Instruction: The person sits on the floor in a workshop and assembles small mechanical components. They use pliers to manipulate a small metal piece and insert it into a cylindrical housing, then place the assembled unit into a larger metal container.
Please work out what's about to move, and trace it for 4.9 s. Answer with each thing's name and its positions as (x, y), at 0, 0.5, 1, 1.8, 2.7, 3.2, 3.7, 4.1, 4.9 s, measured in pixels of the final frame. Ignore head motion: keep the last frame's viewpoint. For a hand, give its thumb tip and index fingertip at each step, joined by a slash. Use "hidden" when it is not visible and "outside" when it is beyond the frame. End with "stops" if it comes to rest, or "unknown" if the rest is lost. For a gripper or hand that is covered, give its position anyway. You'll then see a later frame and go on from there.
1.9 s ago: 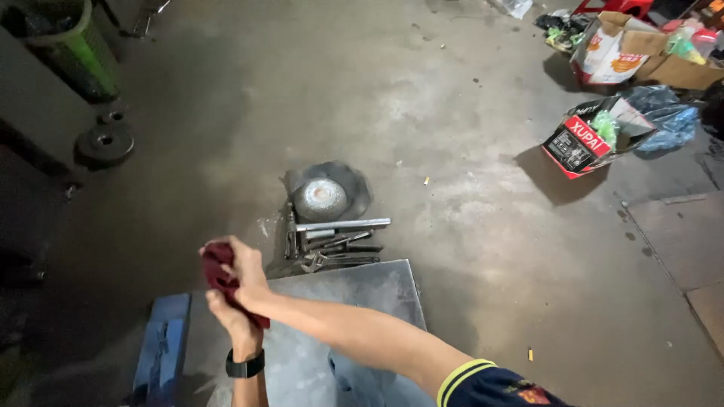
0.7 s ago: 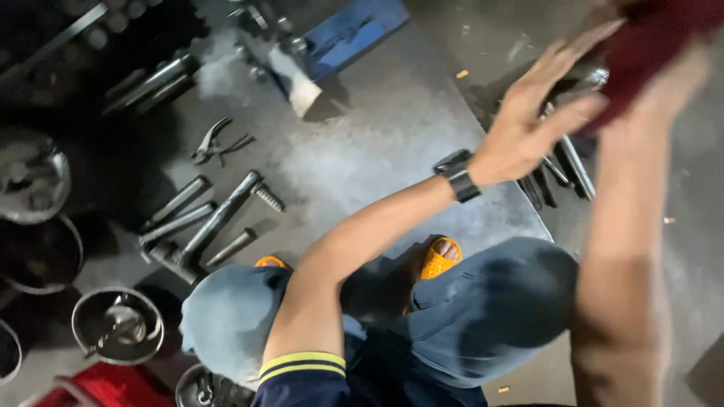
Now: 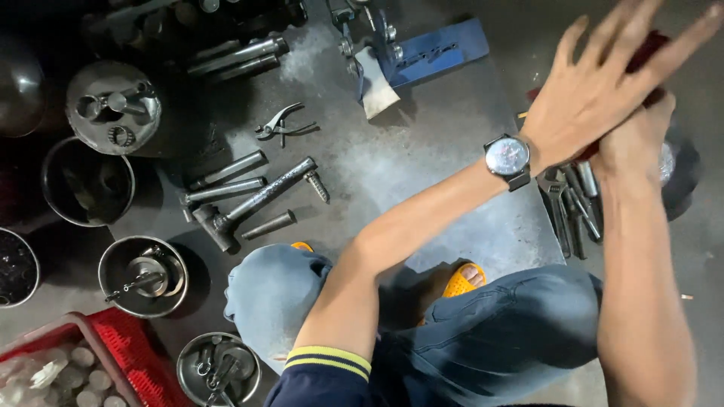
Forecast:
dark red rag: (639, 74) (687, 78) (342, 144) (97, 190) stops
left hand: (657, 87)/(685, 29) (673, 164)/outside outside/(423, 13) (37, 167)/(16, 159) outside outside outside outside unknown
right hand: (643, 50)/(636, 33) outside (489, 139)/(476, 85) (249, 147)/(248, 121) unknown

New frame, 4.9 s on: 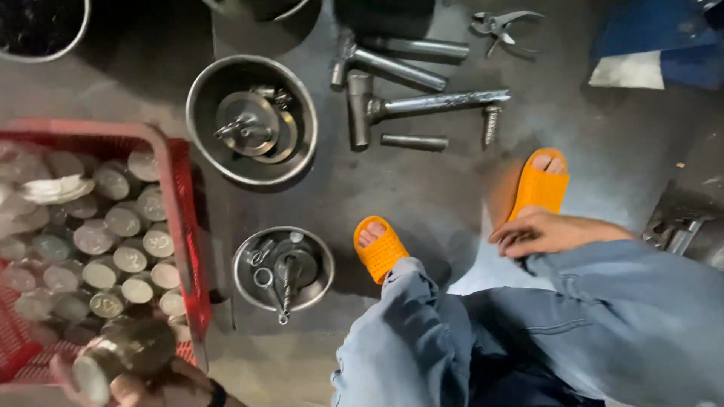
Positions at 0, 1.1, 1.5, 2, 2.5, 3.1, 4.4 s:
small clear parts jar: hidden (443, 189) (433, 170) (440, 160) (432, 162) (430, 156) (449, 162)
round metal jar lid: hidden (445, 185) (437, 167) (453, 154) (448, 155) (482, 138) (455, 162)
short steel rod: (414, 142) (487, 40) (459, 48) stops
right hand: (505, 251)/(489, 243) (499, 58)/(511, 45) (481, 118)/(479, 112) (463, 164)/(462, 138) (463, 172)/(456, 114) (485, 158)/(484, 115) (447, 178)/(439, 146)

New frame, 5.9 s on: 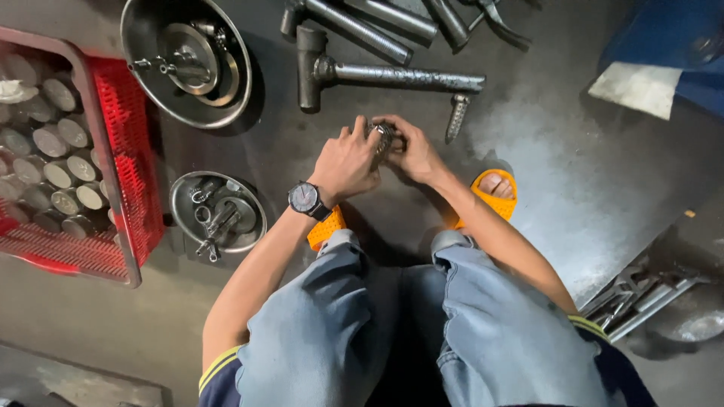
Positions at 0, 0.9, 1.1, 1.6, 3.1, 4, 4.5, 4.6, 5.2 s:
small clear parts jar: (378, 139) (343, 121) (342, 118) stops
round metal jar lid: (395, 144) (304, 174) stops
small metal bearing cage: hidden hidden hidden hidden (294, 229) (300, 202) (304, 205) (299, 205) (296, 205)
left hand: (369, 179)/(369, 147) (353, 140)/(342, 136) (348, 136)/(339, 136) (337, 157)/(333, 144) (299, 232)/(303, 226) (307, 209)/(303, 200) (312, 212)/(307, 205) (308, 212)/(304, 204) (300, 212)/(300, 202)
right hand: (378, 161)/(378, 126) (423, 128)/(423, 111) (416, 29)/(445, 50) (323, 66)/(315, 63) (319, 173)/(316, 171) (308, 197)/(301, 196) (310, 199)/(309, 184) (310, 177)/(311, 168) (325, 168)/(320, 164)

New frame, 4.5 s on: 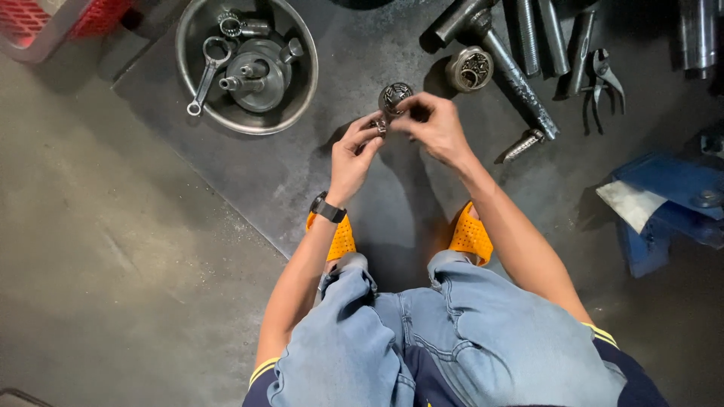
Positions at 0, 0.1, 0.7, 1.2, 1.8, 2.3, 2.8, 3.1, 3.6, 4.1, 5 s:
small metal bearing cage: (379, 125) (374, 122) (370, 119) (380, 120) (371, 119) (364, 118) (367, 116) (367, 118) (361, 120) (363, 123) (362, 126)
left hand: (381, 138)/(384, 127) (377, 135)/(380, 125) (370, 130)/(375, 121) (380, 132)/(385, 122) (371, 131)/(375, 122) (366, 129)/(369, 120) (371, 127)/(372, 121) (372, 129)/(374, 123) (366, 131)/(367, 125) (370, 134)/(370, 126) (370, 137)/(369, 131)
right hand: (391, 124)/(399, 110) (406, 103)/(411, 96) (402, 109)/(407, 101) (385, 128)/(388, 119) (389, 110)/(395, 104) (392, 101)/(398, 101) (381, 111)/(376, 110) (372, 119)/(374, 116) (414, 94)/(405, 87) (417, 96)/(412, 98) (392, 104)/(398, 110)

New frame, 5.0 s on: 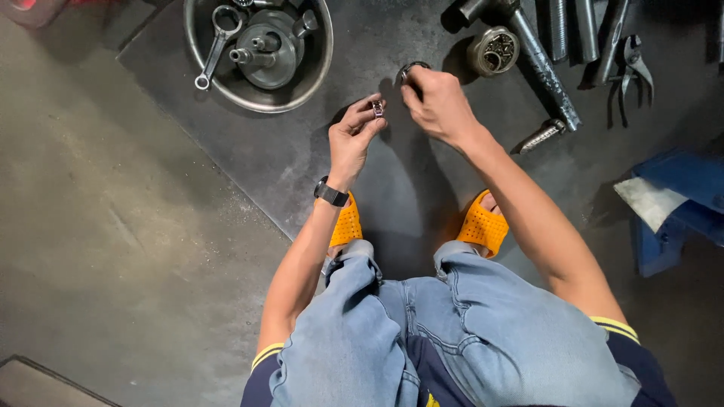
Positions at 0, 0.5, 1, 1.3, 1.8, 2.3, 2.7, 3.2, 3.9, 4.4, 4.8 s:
steel pliers: (633, 70) (633, 70) (633, 70) (639, 68) (542, 129) (446, 130) (451, 133) (456, 131) (464, 128) (452, 140) (452, 140)
small metal bearing cage: (377, 109) (385, 110) (425, 108) (429, 113) (420, 119) (413, 117) (416, 116) (413, 113) (409, 109) (376, 98) (369, 105)
left hand: (384, 120)/(384, 114) (390, 123)/(390, 112) (424, 119)/(427, 116) (423, 120)/(431, 124) (414, 119)/(424, 122) (408, 121)/(415, 117) (410, 118)/(417, 117) (408, 114)/(412, 120) (403, 108)/(406, 119) (373, 106)/(379, 102) (370, 115)/(376, 103)
right hand: (409, 87)/(415, 93) (398, 114)/(393, 105) (494, 118)/(507, 98) (615, 104)/(666, 65) (518, 140)/(527, 159) (447, 140)/(450, 126) (442, 142)/(456, 144) (444, 137)/(451, 139) (450, 139)/(454, 133) (436, 100)/(439, 92) (416, 85)/(422, 86)

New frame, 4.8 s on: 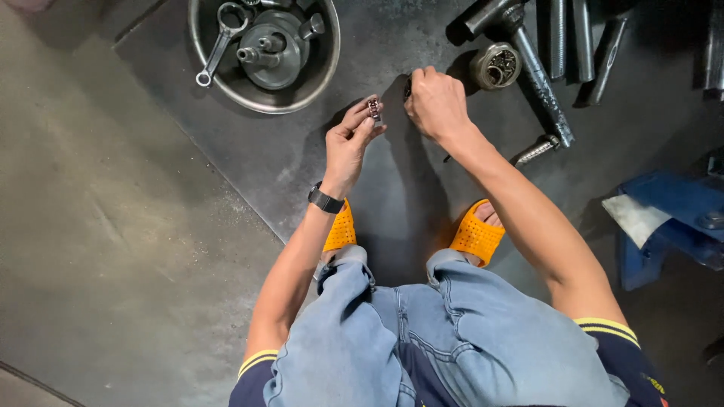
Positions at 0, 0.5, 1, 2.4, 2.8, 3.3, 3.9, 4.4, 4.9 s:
small metal bearing cage: (373, 110) (389, 116) (393, 120) (389, 121) (389, 118) (385, 114) (396, 117) (382, 112) (380, 113)
left hand: (373, 120)/(380, 108) (386, 128)/(393, 117) (390, 130)/(397, 120) (385, 128)/(393, 123) (386, 127)/(392, 122) (388, 128)/(391, 120) (396, 132)/(398, 122) (384, 118)/(389, 124) (378, 115)/(385, 114)
right hand: (418, 93)/(424, 94) (394, 124)/(396, 119) (428, 94)/(429, 87) (429, 96)/(432, 94) (421, 93)/(432, 95) (421, 93)/(428, 93) (397, 124)/(404, 111) (410, 94)/(418, 93) (412, 94)/(413, 91)

